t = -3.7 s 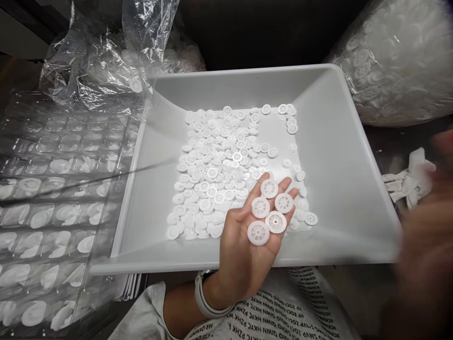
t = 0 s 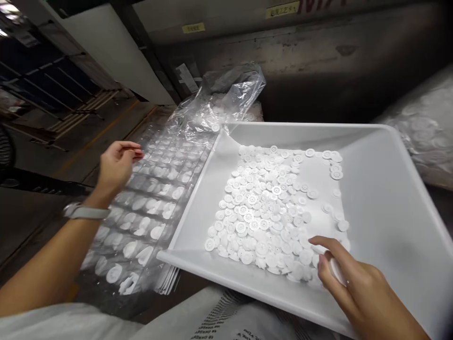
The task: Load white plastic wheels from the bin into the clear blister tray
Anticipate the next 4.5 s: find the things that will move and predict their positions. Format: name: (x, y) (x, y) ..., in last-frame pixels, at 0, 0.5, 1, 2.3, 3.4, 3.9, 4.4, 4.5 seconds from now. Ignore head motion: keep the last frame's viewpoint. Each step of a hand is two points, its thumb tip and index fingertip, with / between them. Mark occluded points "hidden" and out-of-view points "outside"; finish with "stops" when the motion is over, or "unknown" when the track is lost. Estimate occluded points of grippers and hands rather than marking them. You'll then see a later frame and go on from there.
handful of seven white plastic wheels: hidden hidden (294, 271) (315, 269) (313, 261) (314, 262) (314, 267) (312, 267)
right hand: (320, 265)/(310, 249) (281, 232)/(268, 220) (288, 277)/(286, 281) (319, 244)/(315, 235) (353, 255)/(351, 257) (351, 274)/(352, 257) (331, 272)/(311, 257) (336, 272)/(323, 258)

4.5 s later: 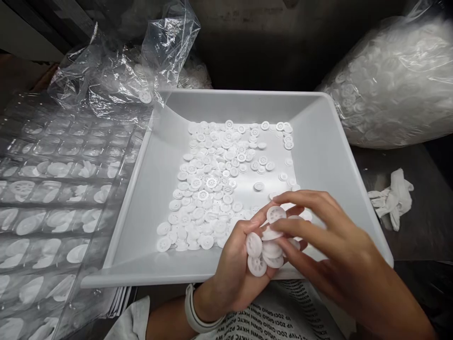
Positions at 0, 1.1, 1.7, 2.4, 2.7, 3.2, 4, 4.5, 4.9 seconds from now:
handful of seven white plastic wheels: (268, 242) (270, 230) stops
left hand: (263, 215)/(285, 195) (261, 213)/(277, 193) (259, 213)/(276, 192) (261, 215)/(279, 193) (261, 211)/(281, 192) (258, 214)/(271, 192) stops
right hand: (288, 240)/(276, 231) (289, 217)/(292, 216) (290, 215)/(286, 220) (298, 219)/(300, 213) (296, 252)/(288, 238) (298, 231)/(296, 234) (296, 229)/(293, 231) (302, 233)/(298, 234) (299, 244)/(297, 229)

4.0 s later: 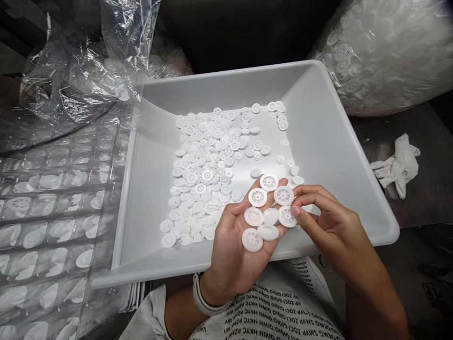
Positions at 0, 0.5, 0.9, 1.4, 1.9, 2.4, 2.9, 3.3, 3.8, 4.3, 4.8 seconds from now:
handful of seven white plastic wheels: (269, 212) (269, 213) (270, 213) (271, 218) (271, 219) (273, 218) (278, 214) (279, 215) (279, 215) (279, 215) (277, 218)
left hand: (252, 194)/(265, 175) (252, 197)/(262, 177) (251, 197)/(263, 176) (262, 235)/(275, 178) (262, 240)/(275, 178) (262, 232)/(274, 177) (262, 225)/(274, 177) (262, 224)/(275, 180) (263, 224)/(276, 179) (263, 220)/(272, 179) (260, 210)/(273, 175)
right hand: (293, 209)/(291, 211) (300, 212)/(296, 214) (297, 224)/(293, 209) (289, 238)/(277, 232) (290, 238)/(277, 228) (291, 236)/(282, 226) (312, 192)/(314, 187) (310, 189)/(312, 187) (324, 185)/(313, 185) (313, 193)/(306, 186) (303, 208)/(287, 187)

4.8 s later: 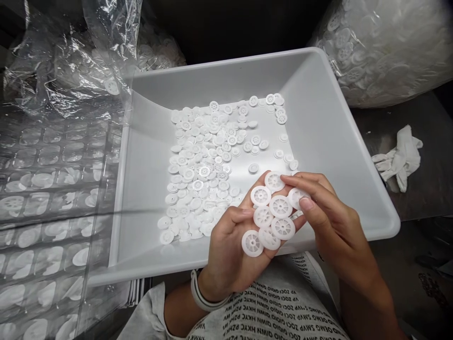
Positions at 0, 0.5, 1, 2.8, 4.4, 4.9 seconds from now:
handful of seven white plastic wheels: (274, 213) (272, 211) (270, 210) (271, 207) (263, 208) (263, 205)
left hand: (256, 206)/(271, 170) (251, 204)/(267, 170) (250, 201)/(264, 170) (260, 207)/(264, 170) (249, 197)/(261, 169) (245, 192)/(259, 169)
right hand: (301, 203)/(284, 182) (284, 237)/(287, 205) (280, 257)/(267, 252) unknown

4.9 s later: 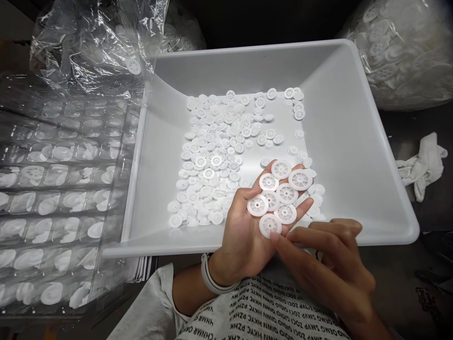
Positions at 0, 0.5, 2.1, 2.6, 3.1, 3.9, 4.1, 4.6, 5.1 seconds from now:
handful of seven white plastic wheels: (279, 195) (279, 197) (277, 188) (278, 189) (280, 191) (281, 194) (281, 194) (281, 193) (323, 178)
left hand: (263, 181)/(277, 160) (262, 181)/(277, 160) (269, 190)/(273, 158) (269, 190)/(271, 158) (271, 196)/(273, 160) (270, 198)/(278, 161) (269, 198)/(278, 162) (272, 198)/(280, 160) (333, 214)/(333, 155)

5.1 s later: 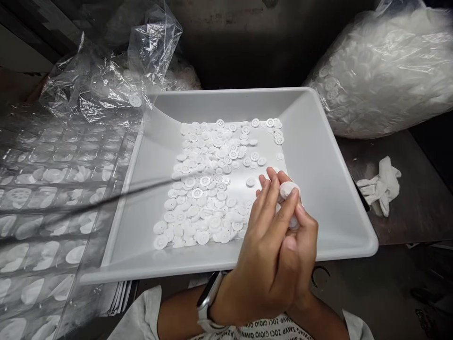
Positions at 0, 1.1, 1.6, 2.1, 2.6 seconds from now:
handful of seven white plastic wheels: (287, 201) (277, 213) (282, 214) (276, 217) (277, 219)
left hand: (293, 232)/(291, 183) (257, 201)/(255, 181) (269, 213)/(256, 183) (250, 199)/(252, 184) (245, 201)/(249, 191)
right hand: (299, 203)/(279, 177) (303, 193)/(298, 200) (306, 195)/(297, 201) (307, 196)/(300, 209) (315, 200)/(307, 210)

